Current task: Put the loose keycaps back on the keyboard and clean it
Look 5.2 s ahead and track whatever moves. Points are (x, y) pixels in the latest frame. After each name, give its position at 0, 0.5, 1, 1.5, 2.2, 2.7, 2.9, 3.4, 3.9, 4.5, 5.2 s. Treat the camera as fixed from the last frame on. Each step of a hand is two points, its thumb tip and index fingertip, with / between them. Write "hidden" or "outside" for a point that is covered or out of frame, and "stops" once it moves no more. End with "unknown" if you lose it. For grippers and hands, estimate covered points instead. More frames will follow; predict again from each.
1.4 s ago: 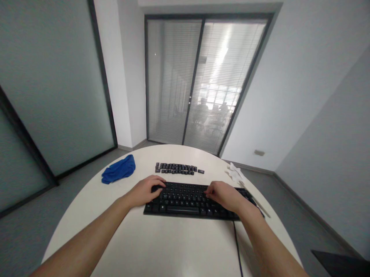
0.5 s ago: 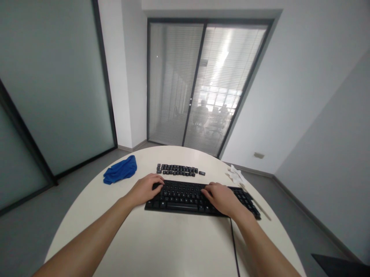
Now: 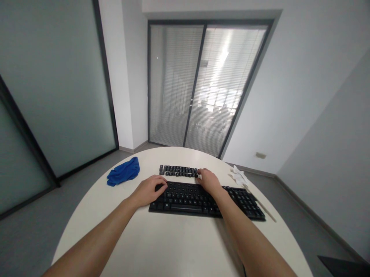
black keycap: (196, 175) (199, 179) (206, 189) (204, 192) (204, 192) hidden hidden hidden hidden hidden hidden
left hand: (167, 186)/(168, 188) (167, 186)/(168, 188) (167, 186)/(168, 188) (167, 186)/(168, 188) (167, 187)/(168, 188) (166, 187)/(168, 188) (166, 187)/(168, 188) (166, 188)/(168, 188) (166, 190)/(169, 187) (169, 193)/(166, 194) (167, 195)/(164, 195)
right hand: (199, 178)/(197, 174) (200, 179)/(199, 178) (207, 192)/(204, 191) (206, 193)/(203, 192) (207, 198)/(201, 195) (210, 217)/(202, 191) (210, 219)/(201, 194) (202, 199)/(202, 198) (201, 183)/(201, 185) (198, 179)/(195, 176) (197, 177)/(197, 176)

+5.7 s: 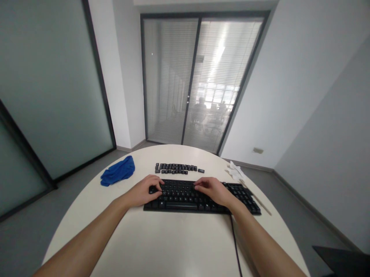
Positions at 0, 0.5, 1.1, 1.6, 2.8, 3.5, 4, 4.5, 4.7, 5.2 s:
left hand: (161, 192)/(159, 193) (161, 192)/(159, 193) (160, 192)/(160, 193) (160, 192)/(159, 193) (162, 193)/(162, 193) (160, 188)/(161, 190) (160, 192)/(161, 193) (161, 192)/(162, 194) (160, 189)/(162, 190) (161, 190)/(161, 183)
right hand: (195, 188)/(194, 187) (196, 191)/(195, 192) (197, 189)/(197, 191) (196, 190)/(196, 191) (199, 197)/(194, 196) (198, 198)/(194, 197) (197, 199)/(194, 197) (198, 199)/(194, 196) stops

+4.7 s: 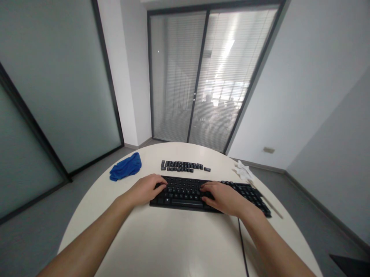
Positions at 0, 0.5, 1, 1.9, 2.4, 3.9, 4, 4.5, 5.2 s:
black keycap: (191, 171) (191, 171) (191, 171) (191, 171) (191, 171) (197, 185) (196, 185) (196, 187) hidden
left hand: (166, 186)/(167, 187) (166, 187)/(166, 180) (169, 187)/(168, 180) (168, 182)/(167, 183) stops
right hand: (204, 198)/(200, 193) (204, 198)/(200, 192) (192, 195)/(190, 187) (181, 194)/(179, 186) (196, 171)/(193, 168) (198, 187)/(195, 186) (198, 188)/(195, 186) (199, 191)/(194, 190) (200, 211)/(195, 185)

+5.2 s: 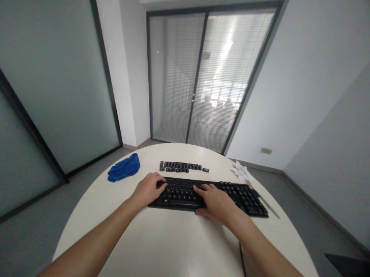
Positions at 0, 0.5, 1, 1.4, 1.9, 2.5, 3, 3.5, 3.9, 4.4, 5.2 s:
black keycap: (187, 171) (187, 171) (187, 171) (187, 171) (187, 170) (192, 175) (191, 186) (190, 186) hidden hidden hidden
left hand: (165, 183)/(166, 184) (165, 184)/(166, 184) (165, 181)/(166, 185) (165, 181)/(165, 184) (164, 182)/(165, 184) (164, 182)/(165, 184) (165, 182)/(166, 184) (165, 182)/(166, 183) (166, 184)/(168, 184) (167, 183)/(167, 183) (184, 172)/(186, 171)
right hand: (199, 212)/(194, 186) (197, 212)/(194, 188) (194, 192)/(196, 189) (194, 178)/(194, 181) (190, 171)/(188, 168) (193, 175)/(192, 174) (192, 188)/(189, 186) (188, 200)/(187, 188) (189, 213)/(187, 188) (190, 212)/(189, 190) (192, 212)/(190, 191)

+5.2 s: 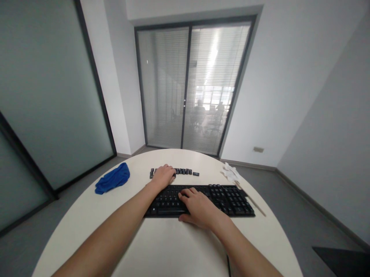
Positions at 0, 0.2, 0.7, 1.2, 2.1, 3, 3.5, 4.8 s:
black keycap: (174, 175) (175, 176) (175, 178) (173, 191) (175, 193) (175, 193) hidden hidden
left hand: (174, 177)/(176, 177) (175, 177)/(177, 177) (174, 179)/(178, 178) (171, 194)/(175, 192) (173, 194)/(178, 192) (173, 194)/(178, 192) (173, 195)/(175, 192) (169, 178)/(173, 177)

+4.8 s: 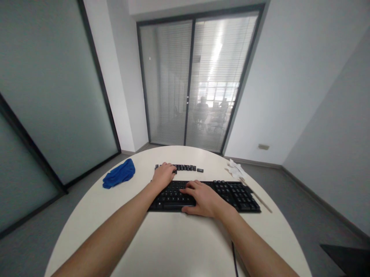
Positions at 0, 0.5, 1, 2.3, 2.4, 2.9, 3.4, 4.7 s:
black keycap: (175, 172) (178, 172) (175, 184) (174, 188) (174, 189) (174, 189) hidden hidden
left hand: (174, 174)/(177, 173) (177, 174)/(181, 175) (175, 186)/(178, 183) (173, 190)/(176, 186) (173, 190)/(175, 186) (173, 190)/(175, 188) (173, 189)/(175, 187) (171, 175)/(176, 174)

